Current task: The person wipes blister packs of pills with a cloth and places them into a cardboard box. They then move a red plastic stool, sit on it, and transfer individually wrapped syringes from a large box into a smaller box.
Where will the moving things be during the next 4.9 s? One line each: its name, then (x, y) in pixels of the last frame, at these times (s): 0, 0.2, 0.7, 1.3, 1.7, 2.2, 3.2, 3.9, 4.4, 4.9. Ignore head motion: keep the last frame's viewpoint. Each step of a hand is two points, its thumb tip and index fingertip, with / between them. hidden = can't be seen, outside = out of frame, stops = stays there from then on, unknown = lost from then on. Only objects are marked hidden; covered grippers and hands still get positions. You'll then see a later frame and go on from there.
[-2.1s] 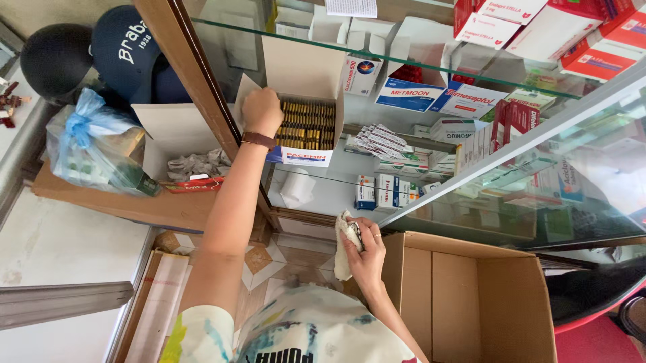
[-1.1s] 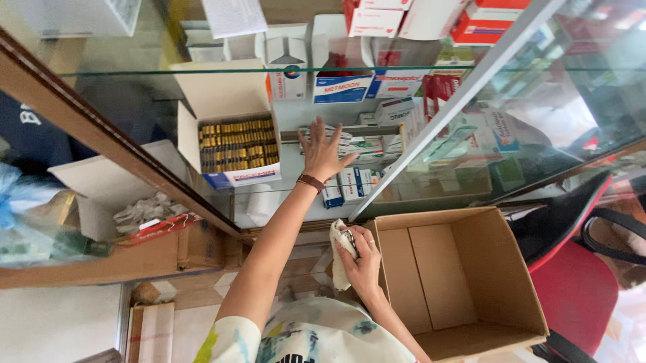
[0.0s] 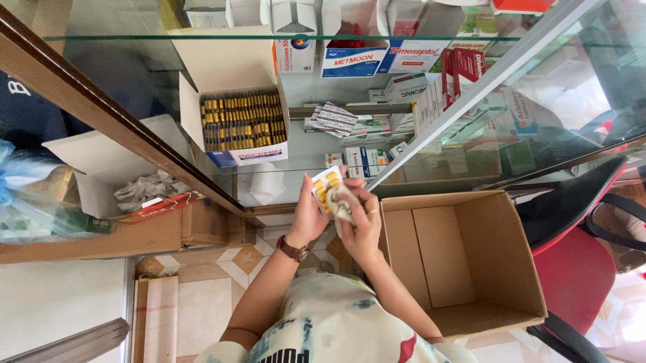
cream cloth with dark stitched edge: (343, 205) (310, 214) (329, 195) (302, 208) (316, 218) (299, 196) (274, 191) (280, 211) (284, 205) (283, 203)
blister pack of yellow pills: (326, 189) (314, 188) (313, 202) (294, 191) (295, 202) (291, 190) (265, 214) (183, 136) (167, 105) (175, 117)
left hand: (304, 176)/(342, 167) (291, 175)/(323, 160) (292, 187)/(321, 174) (268, 179)/(303, 163) (276, 182)/(301, 176) (272, 170)/(310, 165) (257, 199)/(274, 178) (168, 127)/(166, 118) (162, 102)/(152, 86) (169, 116)/(142, 91)
right hand: (344, 214)/(341, 197) (319, 224)/(308, 207) (331, 190)/(335, 177) (312, 216)/(301, 200) (319, 201)/(321, 191) (304, 204)/(297, 188) (279, 187)/(280, 174) (284, 194)/(289, 183) (286, 190)/(293, 180) (285, 187)/(291, 178)

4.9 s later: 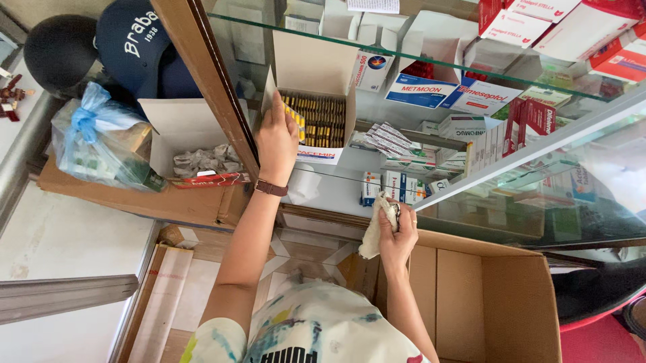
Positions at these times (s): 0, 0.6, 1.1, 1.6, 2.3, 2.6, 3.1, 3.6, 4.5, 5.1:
cream cloth with dark stitched edge: (378, 224) (379, 228) (379, 223) (395, 225) (426, 234) (418, 211) (388, 218) (399, 199) (399, 222) (386, 215)
blister pack of yellow pills: (294, 121) (304, 136) hidden hidden hidden hidden hidden hidden hidden hidden
blister pack of yellow pills: hidden hidden hidden hidden (435, 148) (397, 201) (381, 195) (379, 212) (387, 210) (367, 212)
left hand: (288, 119)/(274, 93) (307, 127)/(309, 114) (309, 129)/(307, 115) (401, 168)/(402, 162) (426, 162)/(429, 136) (387, 189)/(415, 182) (362, 176)/(400, 175) (365, 189)/(401, 196) (376, 192)/(404, 196) (363, 190)/(390, 196)
right hand: (383, 209)/(390, 201) (384, 213)/(391, 205) (383, 209)/(391, 200) (402, 212)/(409, 204) (433, 229)/(442, 219) (418, 220)/(429, 202) (391, 228)/(391, 210) (402, 208)/(407, 189) (405, 229)/(404, 211) (387, 220)/(393, 205)

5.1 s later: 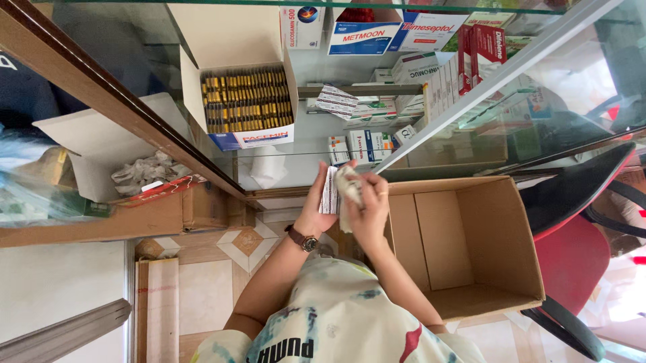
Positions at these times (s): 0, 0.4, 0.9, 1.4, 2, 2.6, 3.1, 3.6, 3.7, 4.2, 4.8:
cream cloth with dark stitched edge: (348, 192) (311, 212) (331, 183) (315, 222) (324, 234) (343, 239) (340, 238) (343, 230) (347, 226) (368, 226) (378, 187)
blister pack of yellow pills: (330, 191) (328, 185) (314, 197) (295, 177) (224, 99) hidden hidden hidden hidden hidden hidden
blister pack of yellow pills: (337, 101) (337, 101) (337, 101) (337, 101) (337, 101) (337, 101) (337, 101) (337, 101) (337, 101) (346, 103) (349, 178)
left hand: (320, 168)/(350, 167) (312, 162)/(347, 154) (299, 169)/(329, 150) (273, 162)/(291, 148) (213, 94)/(207, 89) (224, 80)/(215, 77) (222, 76)/(212, 71) (247, 74)/(244, 74) (300, 115)/(301, 113) (368, 120)/(354, 84) (336, 162)/(366, 159)
right hand: (350, 196)/(353, 179) (321, 222)/(307, 205) (337, 188)/(335, 169) (313, 210)/(314, 197) (321, 220)/(323, 207) (339, 227)/(342, 213) (335, 226)/(338, 211) (338, 217)/(341, 203) (344, 212)/(347, 199) (368, 214)/(374, 203) (380, 189)/(386, 172)

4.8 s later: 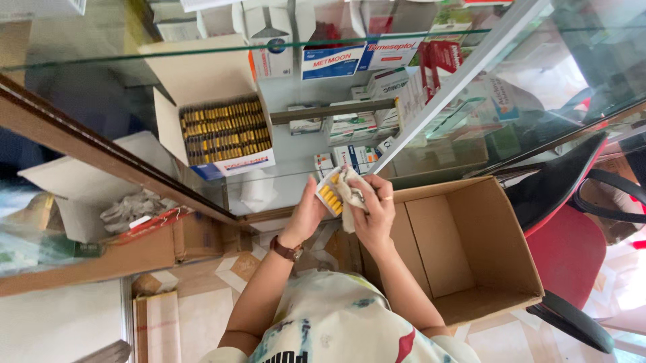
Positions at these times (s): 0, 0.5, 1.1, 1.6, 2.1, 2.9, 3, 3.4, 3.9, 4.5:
cream cloth with dark stitched edge: (350, 197) (308, 206) (301, 211) (327, 185) (319, 203) (287, 225) (297, 216) (312, 189) (322, 209) (323, 215)
blister pack of yellow pills: (332, 193) (328, 187) (315, 189) (321, 201) (316, 206) (311, 198) (304, 223) (324, 219) (262, 167) (223, 124)
left hand: (310, 177)/(340, 172) (291, 186)/(331, 170) (278, 182)/(309, 161) (290, 191)/(316, 169) (297, 189)/(317, 182) (285, 189)/(317, 178) (286, 200)/(316, 184) (310, 198)/(313, 192) (227, 172)/(239, 168) (197, 121)/(192, 114)
right hand: (353, 198)/(355, 182) (316, 212)/(308, 197) (310, 221)/(299, 204) (331, 183)/(330, 168) (320, 191)/(326, 179) (299, 228)/(286, 214) (307, 218)/(297, 202) (313, 191)/(315, 179) (325, 191)/(327, 181) (323, 197)/(326, 186)

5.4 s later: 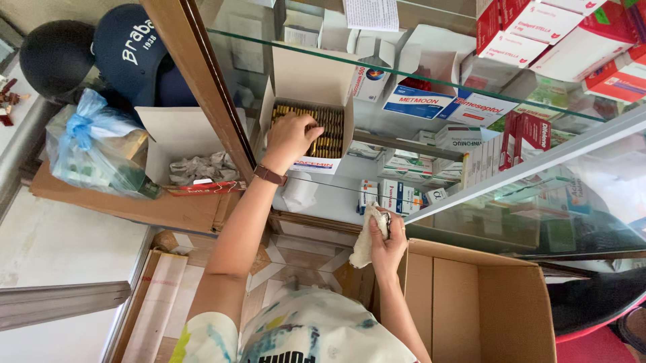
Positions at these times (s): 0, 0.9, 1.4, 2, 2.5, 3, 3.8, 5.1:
cream cloth with dark stitched edge: (367, 235) (365, 234) (365, 237) (381, 155) (390, 176) stops
white and blue Pacemin box: (311, 133) (311, 133) (311, 133) (311, 133) (292, 137) (293, 146) (290, 154) (290, 155)
left hand: (320, 130)/(311, 127) (311, 131)/(299, 121) (317, 138)/(298, 114) (290, 175)/(256, 151) (287, 168)/(272, 142) (282, 173)/(281, 157) (274, 163)/(276, 150) (278, 171)/(275, 158)
right hand: (372, 219)/(379, 209) (368, 218)/(375, 208) (368, 220)/(375, 210) (376, 158)/(382, 145) (338, 172)/(336, 136) (319, 177)/(327, 158) (319, 181)/(324, 151) (317, 182)/(317, 168)

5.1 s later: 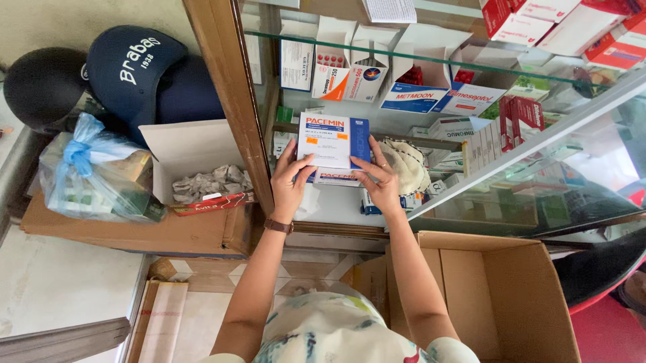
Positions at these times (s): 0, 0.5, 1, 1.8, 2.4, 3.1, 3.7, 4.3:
white and blue Pacemin box: (333, 146) (344, 147) (348, 152) (423, 256) (490, 289) (453, 257) (436, 270) (436, 270)
left hand: (314, 166)/(312, 153) (337, 181)/(327, 161) (331, 162)/(308, 152) (420, 262)/(407, 230) (449, 302)/(457, 274) (463, 293)/(473, 271) (445, 306)/(460, 294) (423, 314)/(445, 305)
right hand: (353, 174)/(353, 159) (363, 176)/(374, 154) (380, 174)/(383, 159) (461, 282)/(477, 260) (513, 296)/(524, 295) (482, 253)/(492, 246) (458, 311)/(457, 305) outside/(437, 360)

